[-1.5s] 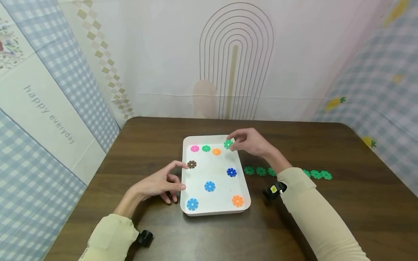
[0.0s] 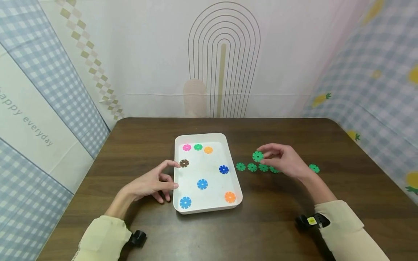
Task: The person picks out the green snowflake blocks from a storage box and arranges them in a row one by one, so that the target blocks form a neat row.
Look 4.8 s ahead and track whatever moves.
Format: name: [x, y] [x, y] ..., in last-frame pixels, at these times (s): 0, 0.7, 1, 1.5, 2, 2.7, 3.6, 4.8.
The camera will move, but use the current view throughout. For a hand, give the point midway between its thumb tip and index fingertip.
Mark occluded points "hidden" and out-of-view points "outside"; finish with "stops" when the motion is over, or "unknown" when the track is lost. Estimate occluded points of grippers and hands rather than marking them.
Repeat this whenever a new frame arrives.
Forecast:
green snowflake block: [258, 156] [287, 156] [299, 154] [320, 157] [327, 163] [326, 166] [324, 168] [323, 169]
right hand: [261, 156] [289, 156] [301, 154] [320, 158] [328, 164] [329, 166] [330, 166] [225, 127]

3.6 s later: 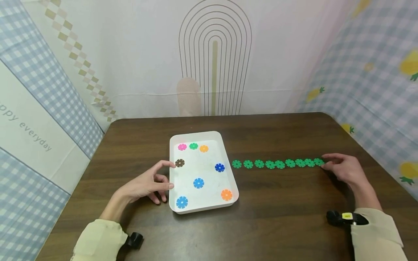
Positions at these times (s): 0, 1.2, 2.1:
right hand: [325, 160] [219, 126] [197, 139]

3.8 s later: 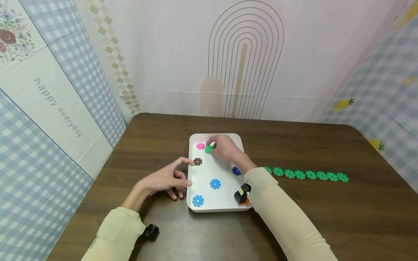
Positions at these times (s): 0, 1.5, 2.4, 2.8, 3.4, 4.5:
green snowflake block: [209, 149] [231, 135] [260, 147] [273, 155] [304, 156] [352, 169]
right hand: [210, 149] [232, 135] [263, 147] [276, 155] [307, 157] [352, 170]

